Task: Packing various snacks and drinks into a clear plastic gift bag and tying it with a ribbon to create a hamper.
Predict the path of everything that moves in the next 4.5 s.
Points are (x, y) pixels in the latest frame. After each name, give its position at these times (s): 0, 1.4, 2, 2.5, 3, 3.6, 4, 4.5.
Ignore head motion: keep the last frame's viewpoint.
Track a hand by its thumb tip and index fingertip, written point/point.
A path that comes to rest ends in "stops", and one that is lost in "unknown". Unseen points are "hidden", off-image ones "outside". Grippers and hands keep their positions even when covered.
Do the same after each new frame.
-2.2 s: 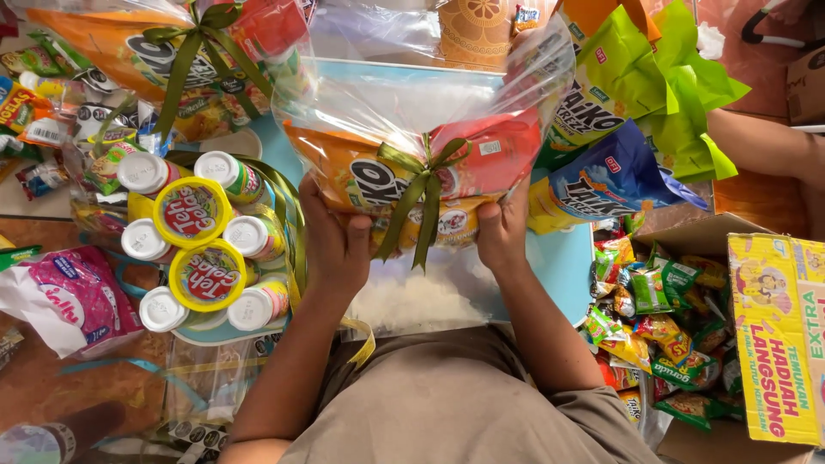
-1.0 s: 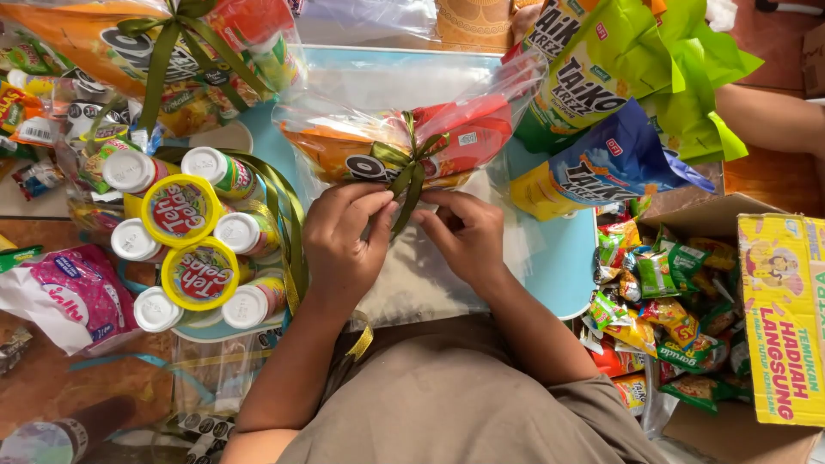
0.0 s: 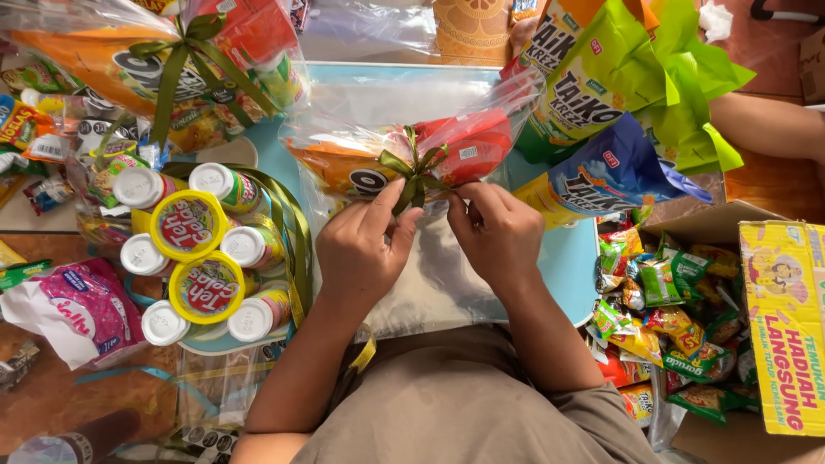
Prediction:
left hand: (418, 209)/(399, 176) (423, 214)/(402, 176) (426, 218)/(407, 173) (376, 349)/(378, 320) (302, 413)/(323, 383) (251, 371)/(247, 332) (299, 371)/(295, 337) (304, 397)/(315, 381)
right hand: (457, 191)/(457, 200) (453, 183)/(468, 161) (454, 188)/(470, 163) (458, 288)/(458, 286) (411, 305)/(410, 299) (400, 305)/(400, 299) (401, 302)/(401, 297) (406, 303)/(402, 292)

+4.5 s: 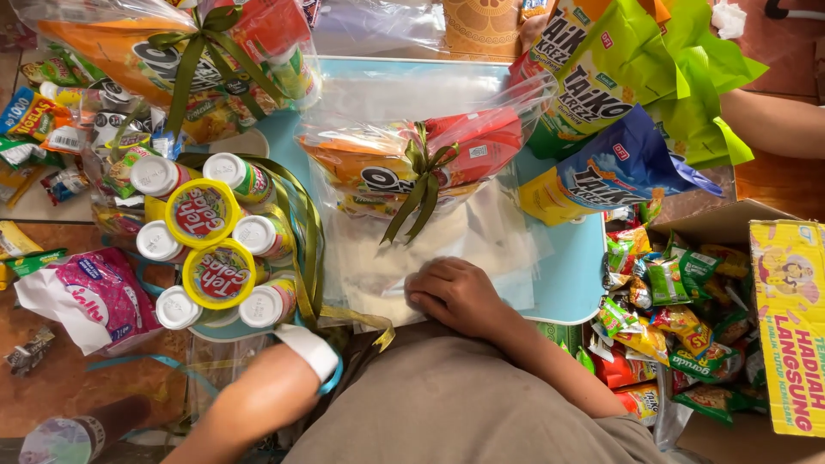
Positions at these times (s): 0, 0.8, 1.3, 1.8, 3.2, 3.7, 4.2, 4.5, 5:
strip of round black stickers: (307, 348) (350, 255) (418, 279) (398, 278) (435, 303) (449, 307) (444, 313) (445, 312) (444, 286)
light blue ribbon piece: (331, 376) (391, 275) (365, 284) (332, 296) stops
single round black sticker: hidden hidden hidden (415, 263) (439, 301) (462, 301) (456, 312) (456, 312) (447, 256)
left hand: (313, 388)/(323, 373) (413, 281)/(400, 267) (406, 323)/(398, 258) (411, 284)/(409, 273) (446, 306)/(455, 277) (439, 297)/(458, 305) (447, 310)/(442, 321) (447, 312)/(442, 323) (431, 291)/(446, 269)
right hand: (414, 296)/(410, 285) (418, 296)/(417, 287) (416, 273)/(412, 266) (454, 291)/(500, 258) (534, 272)/(516, 267) (472, 303)/(474, 268) (464, 320)/(467, 274) (461, 321)/(467, 272) (473, 266)/(462, 254)

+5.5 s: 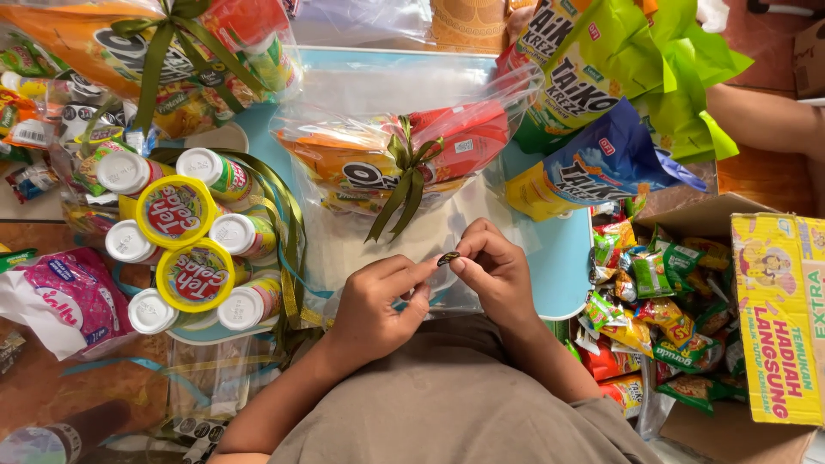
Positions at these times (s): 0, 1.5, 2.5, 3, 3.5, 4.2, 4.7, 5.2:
clear snack gift bag with green bow: (397, 152) (398, 109) (395, 112) (390, 110) stops
strip of round black stickers: (425, 291) (378, 277) stops
single round black sticker: (447, 258) (445, 228) (409, 179) (405, 175) (407, 174) stops
left hand: (427, 281)/(443, 259) (418, 151)/(411, 84) (413, 142)/(412, 83) (398, 143)/(396, 130) (393, 151)/(401, 146) stops
right hand: (451, 261)/(455, 259) (449, 246)/(460, 232) (420, 183)/(425, 187) (416, 178)/(420, 178) (419, 176)/(422, 177) (420, 171)/(423, 170) (423, 172)/(423, 164) (431, 187)/(426, 170)

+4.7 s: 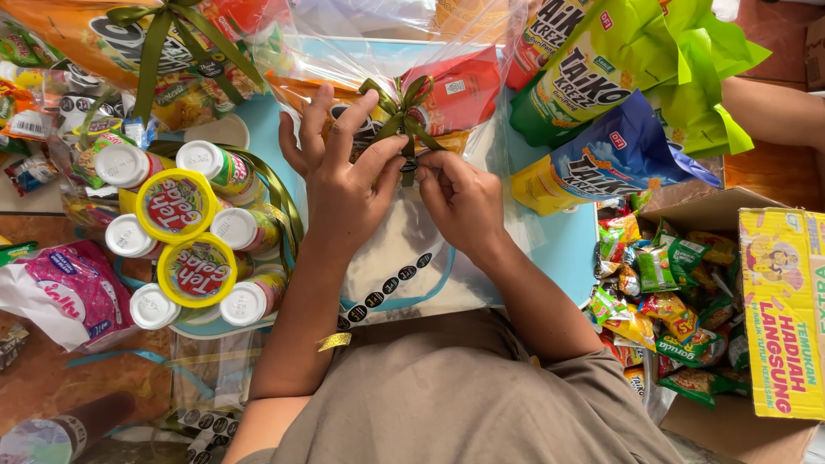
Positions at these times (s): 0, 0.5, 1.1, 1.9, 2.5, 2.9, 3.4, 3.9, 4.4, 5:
clear snack gift bag with green bow: (393, 106) (392, 107) (391, 109) (393, 109) (402, 132) (398, 132) (397, 147) stops
strip of round black stickers: (384, 290) (384, 290) (384, 290) (384, 290) (384, 290) (384, 290) (384, 290) (363, 280) (202, 217) (298, 221)
single round black sticker: (410, 169) (412, 171) (408, 165) (404, 165) (413, 186) hidden hidden hidden hidden hidden
left hand: (401, 156)/(403, 143) (399, 155)/(404, 143) (393, 163)/(403, 140) (389, 165)/(403, 141) (391, 167)/(342, 130) (397, 187)/(304, 133) (350, 245)/(360, 216) (351, 310)/(361, 258) (259, 243)/(225, 212) (376, 352)/(388, 329)
right hand: (424, 174)/(424, 165) (432, 188)/(427, 171) (430, 193)/(413, 168) (426, 186)/(409, 163) (434, 176)/(445, 167) (411, 188)/(443, 167) (400, 247)/(412, 249) (405, 303)/(413, 295) (411, 295)/(410, 287) (410, 287)/(409, 280)

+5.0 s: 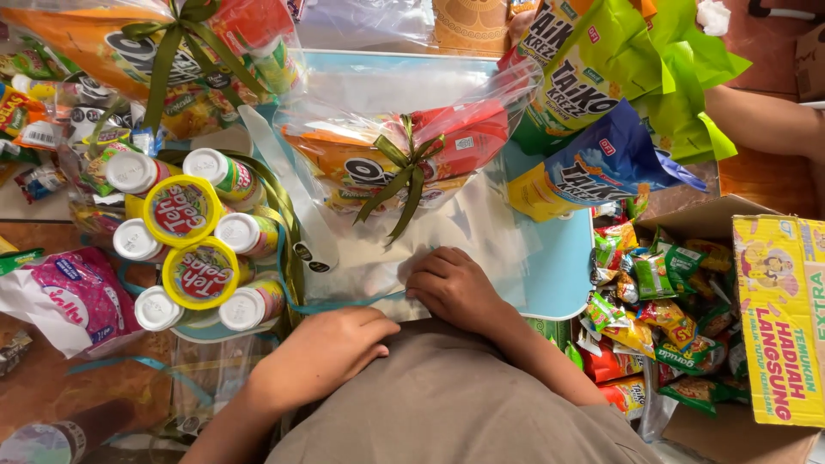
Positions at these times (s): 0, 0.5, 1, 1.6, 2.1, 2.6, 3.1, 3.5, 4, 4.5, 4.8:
left hand: (378, 353)/(389, 330) (348, 363)/(351, 355) (336, 351)/(322, 347) (414, 304)/(425, 287) (411, 322)/(420, 267) (387, 308)/(418, 274) (391, 335)/(418, 282) (401, 262)/(398, 228) (404, 238)/(399, 200) (408, 245)/(400, 201) (408, 245)/(399, 200)
right hand: (412, 289)/(411, 282) (409, 288)/(408, 278) (408, 287)/(408, 278) (431, 274)/(436, 263) (425, 315)/(427, 265) (424, 315)/(425, 268) (434, 323)/(428, 266) (444, 237)/(453, 229) (406, 231)/(402, 205) (415, 223)/(409, 201) (420, 220)/(418, 196)

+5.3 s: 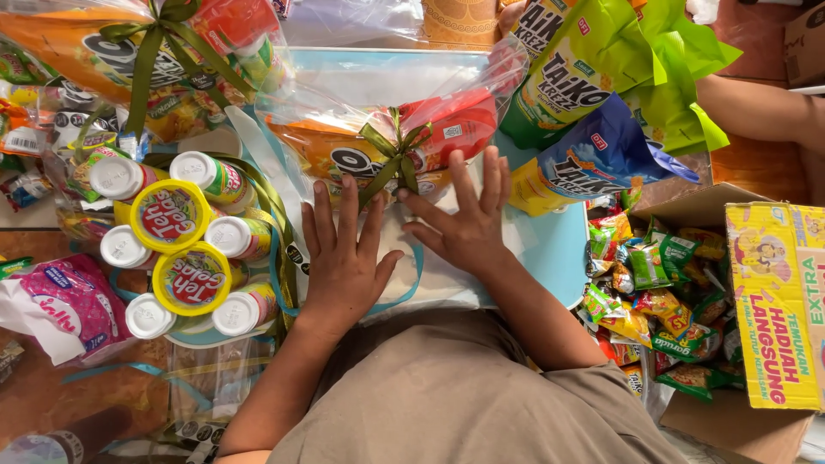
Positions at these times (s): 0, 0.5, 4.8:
clear snack gift bag with green bow: (387, 142) (398, 151) (145, 94)
left hand: (403, 246)/(380, 193) (416, 272)/(384, 212) unknown
right hand: (398, 225)/(399, 195) (425, 206)/(504, 124) (272, 29)/(262, 5)

